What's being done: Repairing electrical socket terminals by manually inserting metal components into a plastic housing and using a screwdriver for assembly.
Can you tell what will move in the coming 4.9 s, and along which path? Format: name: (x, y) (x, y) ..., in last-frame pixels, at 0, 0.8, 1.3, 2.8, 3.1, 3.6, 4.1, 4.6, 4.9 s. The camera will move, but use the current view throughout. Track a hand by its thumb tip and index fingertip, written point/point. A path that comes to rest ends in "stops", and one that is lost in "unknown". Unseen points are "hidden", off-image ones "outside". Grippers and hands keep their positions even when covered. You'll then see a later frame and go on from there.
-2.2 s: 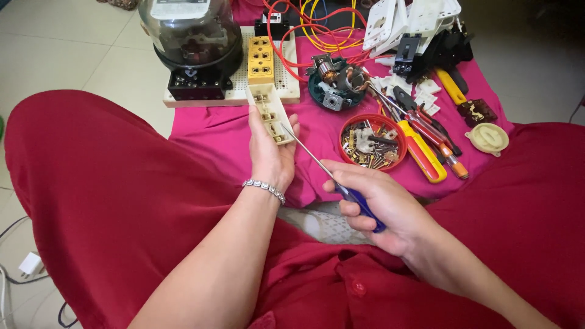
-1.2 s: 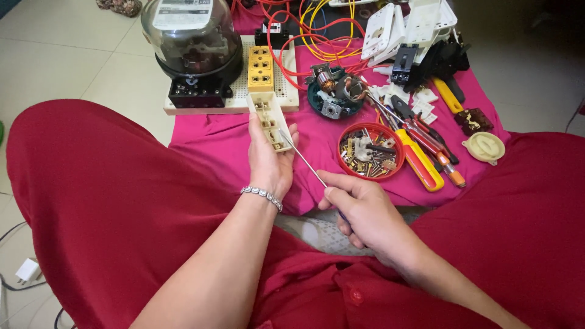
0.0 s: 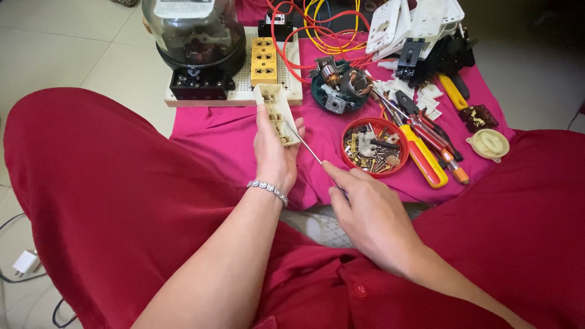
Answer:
cream plastic socket housing: (278, 114) (278, 110) (273, 105) (314, 109) (315, 108) (313, 105) (315, 108) (310, 104) (315, 107)
blue-handled screwdriver: (327, 170) (340, 159) (356, 139) (425, 105) stops
small white wad: (367, 143) (367, 143) hidden (360, 109) (325, 117) (329, 120) (330, 122) (325, 114) (332, 122)
left hand: (259, 102)/(275, 111) (252, 107)/(276, 108) (264, 101)/(291, 94) (293, 98)/(305, 103) (301, 97)/(310, 99) (305, 103)/(305, 99) (306, 108)/(307, 102) (297, 100)/(307, 97) (306, 105)/(306, 99)
right hand: (334, 193)/(321, 167) (342, 182)/(334, 151) (353, 166)/(356, 135) (368, 103)/(368, 88) (324, 111)/(328, 103) (328, 126)/(330, 119) (330, 126)/(331, 124) (333, 115)/(332, 111) (328, 127)/(328, 122)

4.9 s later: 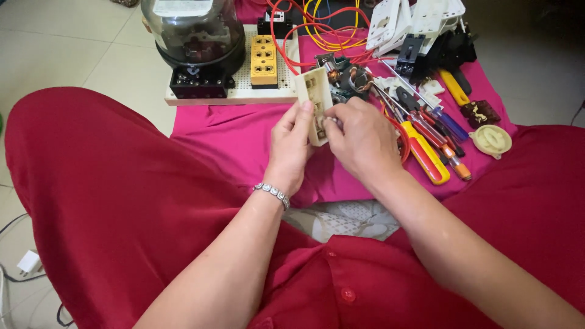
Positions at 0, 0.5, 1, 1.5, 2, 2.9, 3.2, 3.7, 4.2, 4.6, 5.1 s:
cream plastic socket housing: (316, 105) (317, 102) (317, 107) (322, 113) (325, 108) (329, 109) (328, 106) (323, 104) (318, 108) stops
small white wad: (333, 120) (332, 121) (331, 123) (325, 134) (339, 102) hidden hidden (335, 123) (334, 130) (334, 129) hidden
left hand: (307, 103)/(307, 97) (305, 98)/(315, 97) (301, 100)/(313, 99) (308, 109)/(317, 106) (311, 101)/(321, 100) (322, 113)/(321, 99) (323, 111)/(320, 97) (319, 108)/(315, 95) (310, 108)/(307, 98) (312, 110)/(311, 99) (311, 113)/(312, 103)
right hand: (329, 125)/(329, 120) (320, 124)/(321, 117) (340, 124)/(338, 122) (328, 137)/(327, 134) (340, 103)/(340, 94) (335, 117)/(339, 105) (336, 120)/(337, 115) (330, 130)/(331, 117) (328, 134)/(333, 129) (327, 131)/(332, 126) (332, 131)/(333, 127)

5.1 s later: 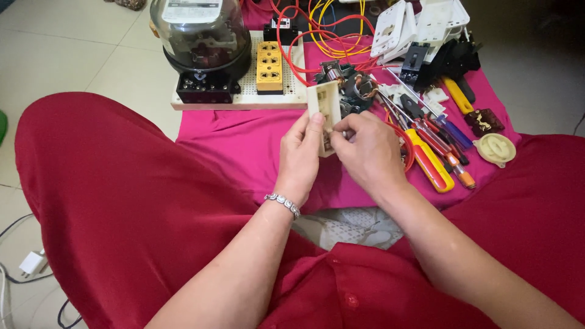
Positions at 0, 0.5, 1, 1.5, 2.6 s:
cream plastic socket housing: (324, 117) (326, 118) (341, 113) (329, 106) (322, 101)
left hand: (316, 119)/(316, 108) (314, 118)/(315, 111) (337, 122)/(334, 104) (324, 113)/(319, 96) (311, 110)/(311, 93)
right hand: (336, 137)/(337, 133) (339, 135)/(340, 134) (340, 133)/(341, 134) (341, 132)/(342, 129) (327, 144)/(326, 137)

